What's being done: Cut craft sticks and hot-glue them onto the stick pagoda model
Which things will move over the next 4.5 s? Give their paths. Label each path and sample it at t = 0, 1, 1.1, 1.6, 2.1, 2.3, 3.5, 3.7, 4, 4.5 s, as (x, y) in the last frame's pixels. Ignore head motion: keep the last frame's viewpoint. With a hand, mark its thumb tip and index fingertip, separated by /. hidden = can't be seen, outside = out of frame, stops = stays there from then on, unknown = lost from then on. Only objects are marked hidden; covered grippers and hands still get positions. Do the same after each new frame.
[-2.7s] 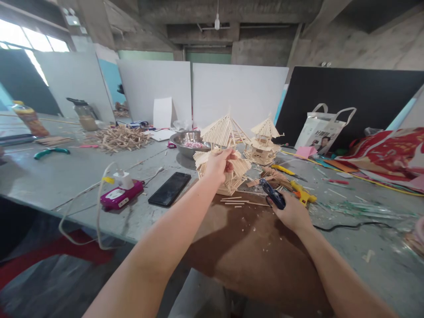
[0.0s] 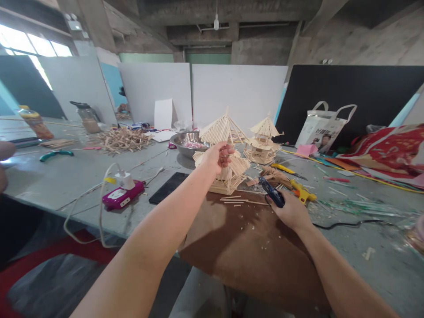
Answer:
short wooden craft stick: (229, 140) (238, 176) (249, 184) (252, 188) (251, 193) stops
left hand: (227, 143)/(231, 147) (240, 180)/(240, 184) (246, 187)/(246, 190) (249, 192)/(249, 197) (251, 195)/(250, 199) (251, 196)/(249, 201) (252, 197)/(249, 204) unknown

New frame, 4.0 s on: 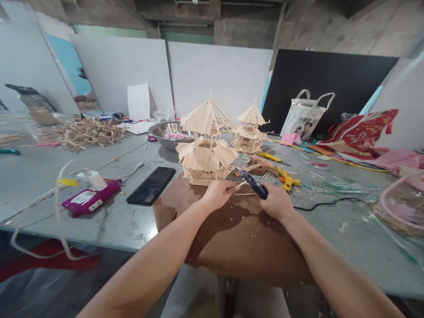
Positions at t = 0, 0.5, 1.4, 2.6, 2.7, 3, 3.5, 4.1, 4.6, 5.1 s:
blue-handled cutting pliers: (258, 188) (257, 188) (256, 188) (254, 191) (256, 188) (260, 185) (256, 203) (261, 208) stops
yellow hot glue gun: (288, 179) (288, 179) (288, 179) (288, 179) (288, 179) (288, 179) (288, 179) (287, 177) (287, 178) (294, 172)
short wooden craft stick: (240, 185) (239, 185) (239, 186) (236, 186) (238, 187) (235, 181) (233, 178) (238, 181) stops
left hand: (240, 188)/(237, 196) (239, 188)/(236, 195) (239, 189)/(239, 189) (238, 191)/(238, 195) (239, 191)/(238, 195) (235, 185)/(233, 190) (233, 182)/(233, 187) (237, 186)/(232, 193) (234, 185)/(237, 182) unknown
right hand: (258, 195)/(258, 190) (258, 195)/(259, 190) (258, 197)/(258, 188) (257, 199)/(257, 190) (258, 196)/(260, 189) (259, 192)/(262, 183) (249, 205)/(255, 192) (282, 181)/(291, 183) (281, 182)/(290, 186) (290, 179)/(293, 181)

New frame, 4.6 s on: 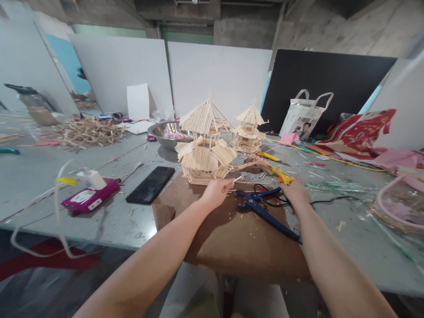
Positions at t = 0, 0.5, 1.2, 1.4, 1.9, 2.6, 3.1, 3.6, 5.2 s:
yellow hot glue gun: (285, 178) (292, 172) (296, 162) (294, 163) (284, 151) (234, 128) (233, 127) (235, 128) (259, 147)
right hand: (279, 182)/(288, 185) (288, 179)/(291, 180) (289, 171)/(290, 175) (281, 176)/(282, 175) (268, 170)/(268, 168) (231, 146)/(238, 150) (229, 145)/(238, 151) (230, 145)/(239, 153) (252, 164)/(260, 175)

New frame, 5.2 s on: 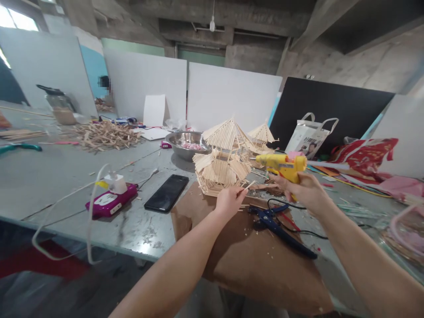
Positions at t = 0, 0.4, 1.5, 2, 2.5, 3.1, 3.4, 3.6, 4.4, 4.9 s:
yellow hot glue gun: (285, 165) (282, 190) (280, 192) (298, 187) (308, 192) (304, 192) stops
short wooden craft stick: (249, 186) (247, 189) (247, 186) (247, 182) (235, 151) (234, 147) (234, 146) stops
left hand: (246, 191)/(246, 197) (247, 192)/(244, 198) (245, 192)/(244, 196) (245, 187)/(246, 193) (236, 158)/(237, 165) (235, 151)/(235, 156) stops
right hand: (276, 180)/(282, 191) (277, 204)/(289, 219) (275, 206)/(288, 220) (289, 195)/(292, 202) (301, 198)/(302, 202) (297, 200)/(299, 206) (297, 200)/(298, 206) stops

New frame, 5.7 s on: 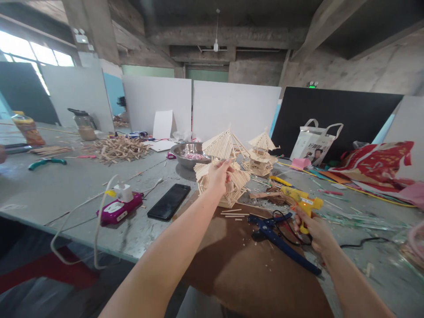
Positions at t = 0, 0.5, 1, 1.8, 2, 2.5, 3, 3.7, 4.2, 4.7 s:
left hand: (231, 159)/(231, 164) (230, 153)/(232, 161) (232, 152)/(232, 161) (232, 152)/(232, 159) (231, 152)/(232, 161) (227, 179)/(230, 185) (245, 211)/(243, 215) (240, 219)/(242, 220) (239, 218)/(242, 219) (229, 166)/(229, 155)

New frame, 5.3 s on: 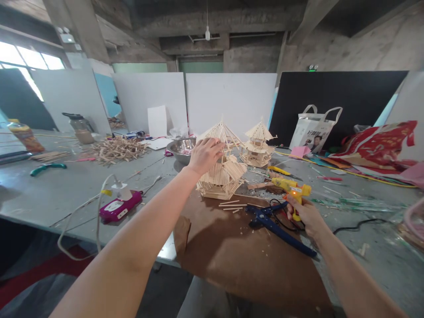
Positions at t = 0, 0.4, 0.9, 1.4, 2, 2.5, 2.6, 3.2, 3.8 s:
yellow hot glue gun: (293, 190) (293, 190) (293, 189) (293, 189) (296, 189) (304, 185) (304, 184) (326, 185) (314, 187)
long wooden craft stick: (248, 197) (248, 197) (248, 197) (248, 197) (248, 197) (245, 195) (245, 195) (267, 175) (222, 177)
left hand: (222, 154)/(225, 146) (223, 153)/(225, 146) (223, 153)/(226, 146) (228, 177)/(232, 173) (227, 206)/(229, 207) (262, 202)/(259, 199) (264, 202)/(259, 199) (262, 187)/(267, 182) (225, 163)/(229, 162)
right hand: (287, 196)/(289, 204) (287, 196)/(290, 204) (287, 196)/(289, 204) (287, 196)/(289, 203) (290, 195)/(289, 201) (299, 190)/(297, 195) (299, 190)/(297, 195) (313, 188)/(311, 193) (304, 190)/(305, 196)

